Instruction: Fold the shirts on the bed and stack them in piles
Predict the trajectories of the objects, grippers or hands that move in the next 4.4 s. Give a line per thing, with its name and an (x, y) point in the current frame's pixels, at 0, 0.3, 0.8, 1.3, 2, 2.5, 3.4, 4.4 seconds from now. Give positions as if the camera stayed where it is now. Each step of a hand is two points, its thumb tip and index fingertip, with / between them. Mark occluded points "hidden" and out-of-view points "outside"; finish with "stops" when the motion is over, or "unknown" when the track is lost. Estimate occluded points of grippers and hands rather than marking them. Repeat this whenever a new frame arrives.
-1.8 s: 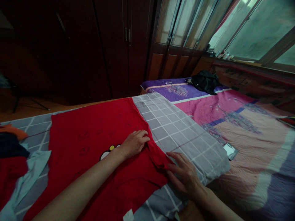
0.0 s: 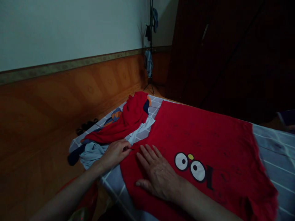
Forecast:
left hand: (130, 148)/(130, 150) (125, 138)/(126, 140) (140, 142)/(136, 145) (141, 144)/(138, 143) (131, 146)/(133, 137) (123, 148)/(120, 151) (124, 145)/(124, 147) (138, 182)/(149, 166)

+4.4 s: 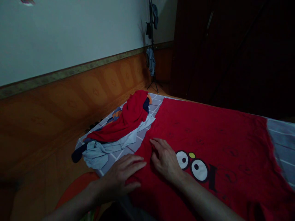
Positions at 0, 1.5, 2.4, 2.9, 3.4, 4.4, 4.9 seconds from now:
red T-shirt with cartoon eyes: (199, 154) (198, 154) (189, 154) (187, 153) (190, 154) (190, 160) (190, 160)
left hand: (136, 181)/(147, 164) (141, 147)/(146, 145) (169, 103)/(165, 101) (169, 97)/(167, 98) (178, 104)/(175, 100) (185, 105)/(187, 93) (123, 178)/(139, 175)
right hand: (156, 154)/(149, 139) (141, 171)/(140, 150) (143, 163)/(140, 154) unknown

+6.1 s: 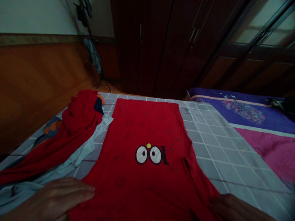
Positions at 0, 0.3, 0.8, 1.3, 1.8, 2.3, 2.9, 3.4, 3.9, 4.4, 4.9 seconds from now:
red T-shirt with cartoon eyes: (147, 135) (147, 132) (148, 129) (148, 130) (148, 128) (149, 127) (149, 130) (150, 124) (147, 124) (144, 125) (143, 123)

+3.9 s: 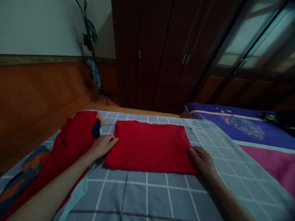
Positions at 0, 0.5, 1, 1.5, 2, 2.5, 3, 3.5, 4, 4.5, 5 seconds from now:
left hand: (117, 138)/(114, 144) (117, 145)/(110, 147) (132, 155)/(136, 143) (131, 164)/(134, 147) (142, 144)/(142, 133) (138, 137)/(138, 128) (134, 133)/(133, 125) (134, 134)/(132, 125) (134, 134)/(132, 126) (146, 149)/(149, 139) (147, 149)/(146, 136)
right hand: (189, 149)/(188, 150) (191, 150)/(191, 156) (153, 154)/(156, 141) (166, 164)/(170, 150) (144, 145)/(147, 135) (159, 136)/(162, 128) (147, 129)/(153, 122) (158, 133)/(163, 125) (159, 146)/(162, 134) (145, 163)/(149, 145) (181, 158)/(187, 146)

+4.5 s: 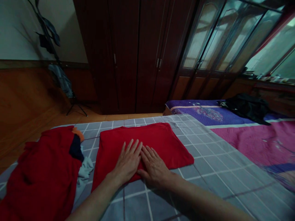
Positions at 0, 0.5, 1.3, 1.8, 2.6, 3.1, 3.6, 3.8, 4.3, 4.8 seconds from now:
red T-shirt with cartoon eyes: (139, 150) (139, 150) (143, 150) (142, 150) (119, 154) (119, 154) (120, 154) stops
left hand: (139, 155)/(140, 143) (140, 154)/(136, 140) (137, 193)/(139, 166) (118, 154)/(120, 147) (100, 144)/(99, 144) (103, 150)/(101, 142) (105, 157)/(104, 139) (104, 160)/(106, 139) (120, 166)/(123, 148) (125, 173)/(121, 151)
right hand: (140, 169)/(141, 149) (172, 153)/(175, 141) (180, 148)/(185, 151) (176, 147)/(175, 146) (101, 172)/(97, 157) (118, 182)/(110, 174) (147, 166)/(143, 166) (149, 169)/(145, 167) (132, 167)/(128, 157) (127, 160)/(125, 145)

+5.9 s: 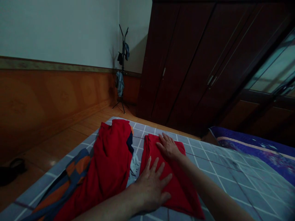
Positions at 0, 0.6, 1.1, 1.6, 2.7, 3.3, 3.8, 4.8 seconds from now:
left hand: (174, 197)/(173, 175) (176, 195)/(173, 174) (175, 193)/(168, 166) (172, 188)/(164, 159) (162, 179)/(156, 156) (194, 166)/(191, 156) (193, 155)/(190, 146) (166, 169)/(166, 154)
right hand: (157, 144)/(158, 136) (143, 138)/(146, 131) (144, 145)/(145, 136) (148, 138)/(151, 130) (174, 163)/(177, 149) (180, 216)/(177, 177) (181, 218)/(176, 178) (176, 217)/(173, 178)

